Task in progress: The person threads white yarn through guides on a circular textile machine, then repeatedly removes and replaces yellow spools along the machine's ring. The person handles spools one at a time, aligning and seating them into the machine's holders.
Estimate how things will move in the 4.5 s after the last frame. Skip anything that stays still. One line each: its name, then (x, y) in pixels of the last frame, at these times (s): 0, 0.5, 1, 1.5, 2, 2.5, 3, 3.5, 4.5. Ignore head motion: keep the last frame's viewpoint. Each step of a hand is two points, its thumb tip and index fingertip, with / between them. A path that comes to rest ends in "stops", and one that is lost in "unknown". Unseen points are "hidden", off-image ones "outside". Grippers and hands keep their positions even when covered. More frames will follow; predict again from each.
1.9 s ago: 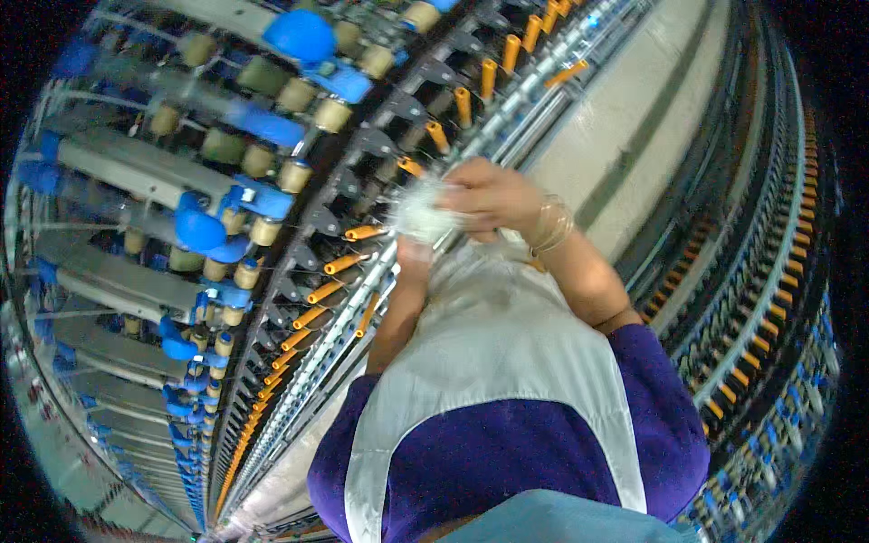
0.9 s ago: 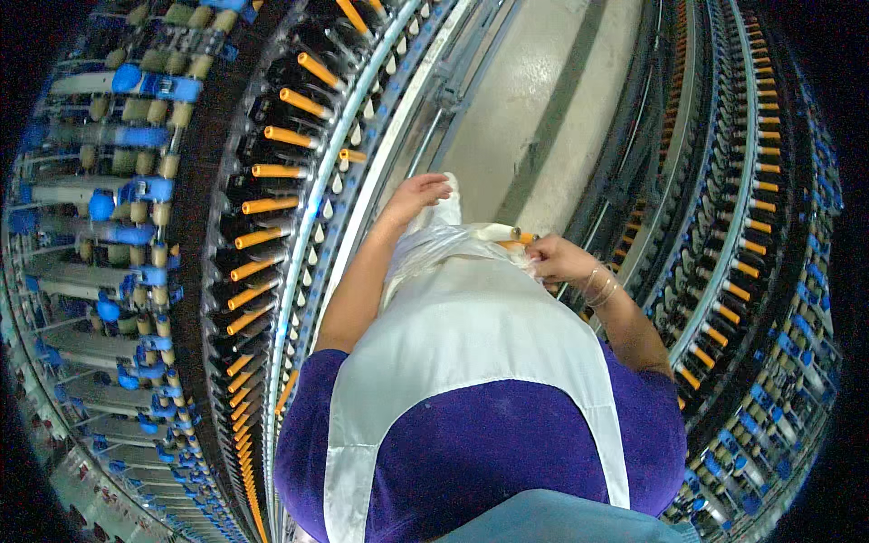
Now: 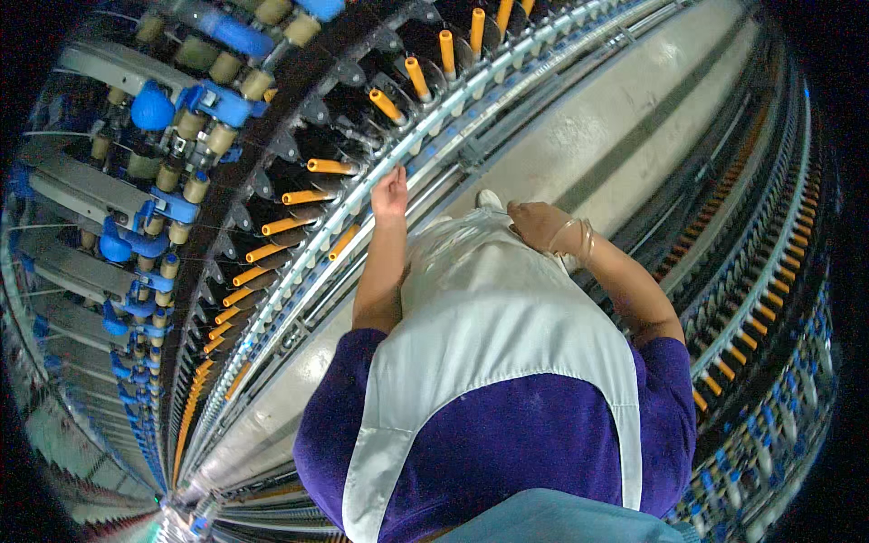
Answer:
left hand: (392, 170)/(386, 165) (383, 169)/(390, 169) (379, 174)/(388, 172) (379, 178)/(386, 175) (378, 178)/(385, 173) (379, 177)/(385, 173) (380, 180)/(385, 175) (381, 184)/(385, 178) (380, 190)/(384, 181)
right hand: (515, 228)/(516, 218) (396, 179)/(399, 182) (385, 160)/(376, 163) (386, 162)/(377, 162) (386, 159)/(377, 161) (393, 158)/(381, 159) (390, 160)/(380, 159) (390, 157)/(381, 155) (397, 168)/(382, 165)

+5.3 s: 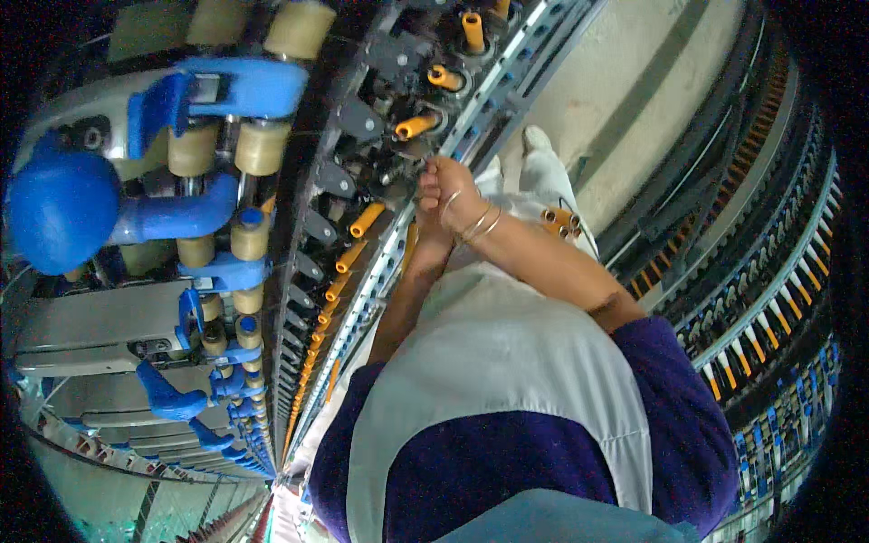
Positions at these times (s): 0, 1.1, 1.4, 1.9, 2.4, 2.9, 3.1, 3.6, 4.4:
right hand: (428, 157)/(437, 169) (448, 158)/(418, 164) (448, 156)/(426, 163) (458, 162)/(425, 151) (453, 162)/(432, 169) (456, 156)/(420, 161) (456, 161)/(420, 164) (454, 159)/(426, 159) (451, 156)/(432, 172)

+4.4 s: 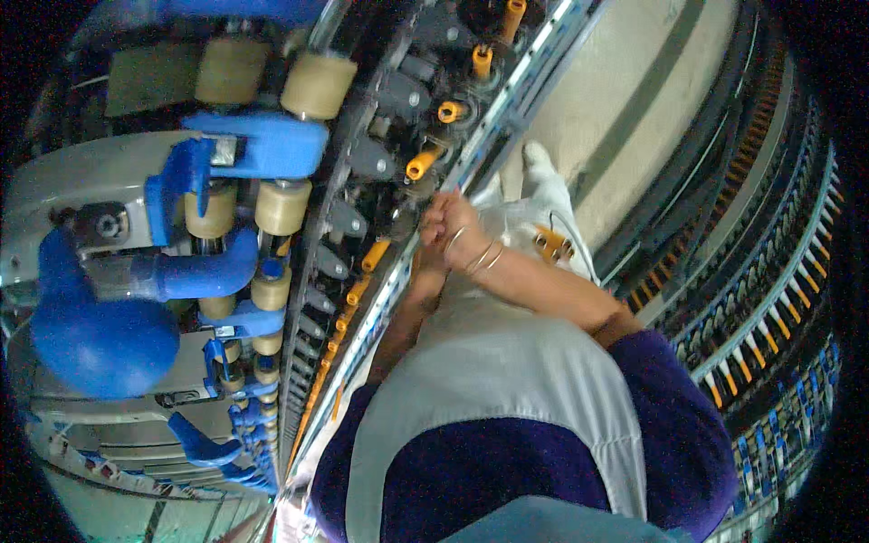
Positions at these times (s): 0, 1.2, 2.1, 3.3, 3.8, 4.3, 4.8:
right hand: (456, 183)/(437, 200) (457, 180)/(431, 188) (460, 182)/(436, 192) (420, 183)/(425, 195) (421, 174)/(420, 187) (443, 195)/(456, 215) (590, 163)/(601, 189)

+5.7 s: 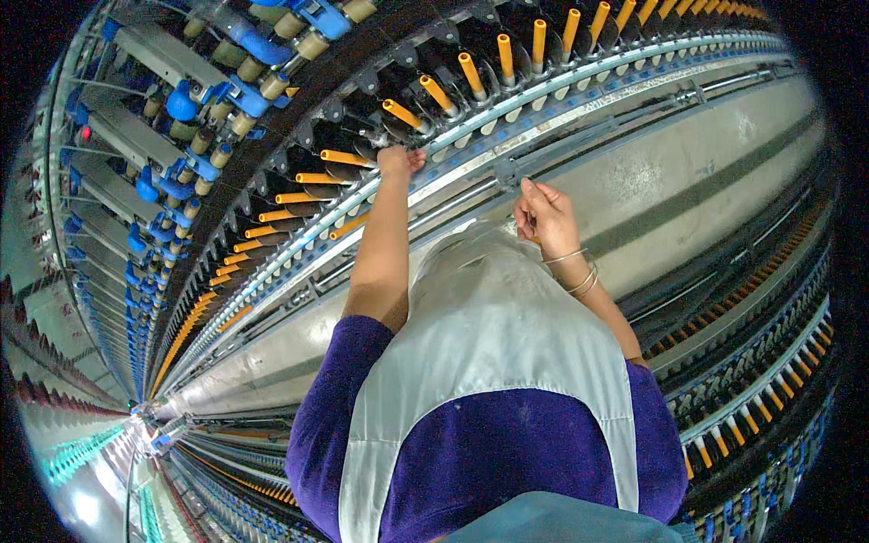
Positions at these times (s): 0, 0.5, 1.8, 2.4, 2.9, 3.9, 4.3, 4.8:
yellow spool tube: (349, 225) (349, 225) (349, 225) (349, 225) (349, 225) (364, 105) (357, 94) (360, 119)
left hand: (401, 145)/(407, 144) (403, 142)/(408, 145) (500, 246)/(500, 242) (482, 271)/(478, 272) (399, 252)/(398, 254) (288, 108)/(337, 79) (275, 103)/(327, 72) (381, 102)/(388, 110)
right hand: (526, 180)/(527, 210) (534, 193)/(539, 221) (547, 301)/(558, 302) (503, 304)/(512, 299) (456, 277)/(457, 268) (362, 121)/(369, 111) (350, 115)/(357, 106) (446, 203)/(441, 197)

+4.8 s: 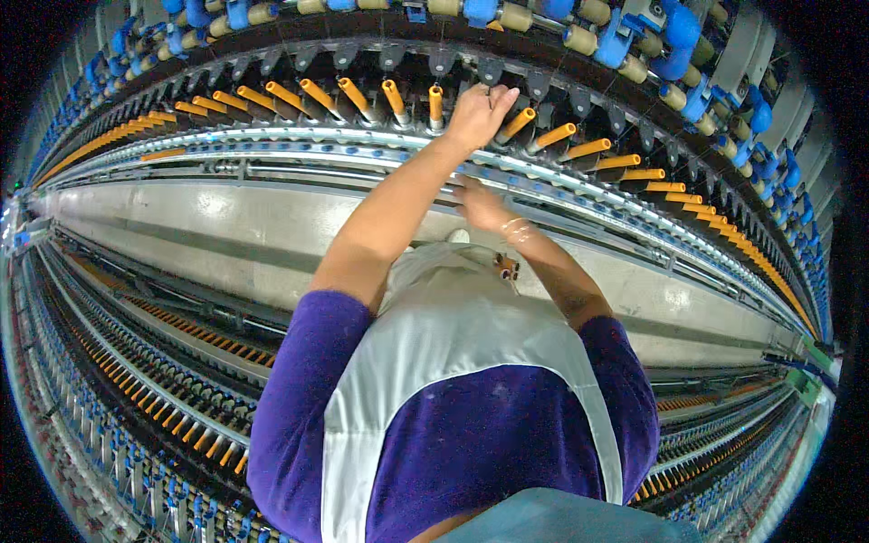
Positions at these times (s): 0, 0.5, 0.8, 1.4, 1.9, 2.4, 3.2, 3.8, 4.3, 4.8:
yellow spool tube: (488, 92) (462, 112) stops
yellow spool tube: (285, 95) (285, 95) (285, 95) (288, 92) (270, 84) (192, 159) (229, 154) (289, 81) (293, 92) (272, 88)
left hand: (515, 98)/(504, 103) (352, 192)/(357, 191) (333, 140)/(332, 136) (309, 88)/(296, 80) (291, 70)/(286, 71) (211, 214)/(220, 198) (194, 158)/(197, 155) (249, 41)/(289, 46) (269, 25)/(313, 27) (264, 18)/(319, 26)
right hand: (460, 202)/(458, 192) (438, 196)/(445, 197) (392, 213)/(397, 213) (354, 169)/(353, 178) (324, 99)/(314, 102) (200, 91)/(190, 108) (372, 214)/(372, 191) (295, 66)/(311, 61) (299, 76)/(311, 75) (281, 64)/(295, 67)

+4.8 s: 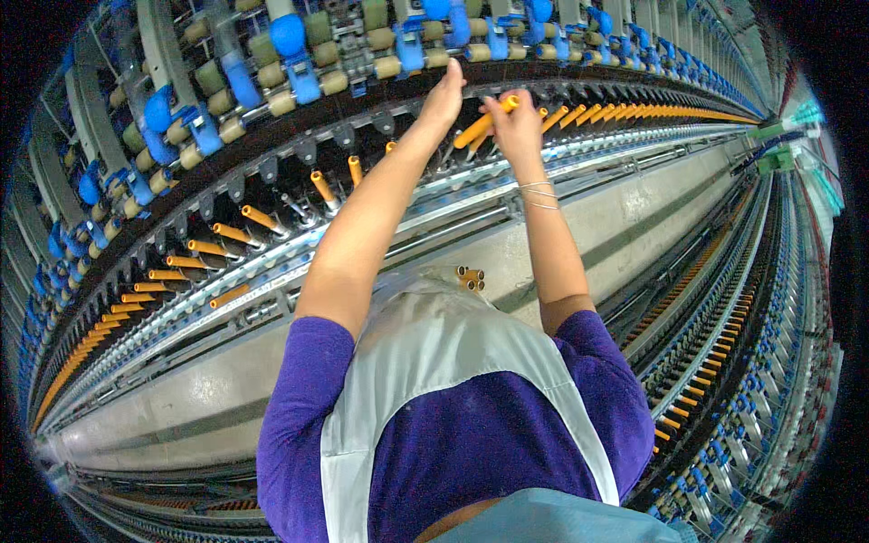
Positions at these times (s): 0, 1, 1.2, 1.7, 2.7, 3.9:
yellow spool tube: (485, 122) (451, 143) (451, 143) (451, 143) (451, 143) hidden
yellow spool tube: (231, 295) (221, 296) (272, 257) (303, 215) (298, 195) hidden
left hand: (452, 60)/(461, 76) (214, 283)/(214, 287) (231, 275)/(237, 267) (229, 164)/(277, 154) (306, 185)/(294, 184) (384, 279)/(384, 262)
right hand: (491, 101)/(504, 102) (407, 207)/(406, 207) (344, 253)/(337, 247) (299, 181)/(301, 183) outside (307, 148)/(303, 128)

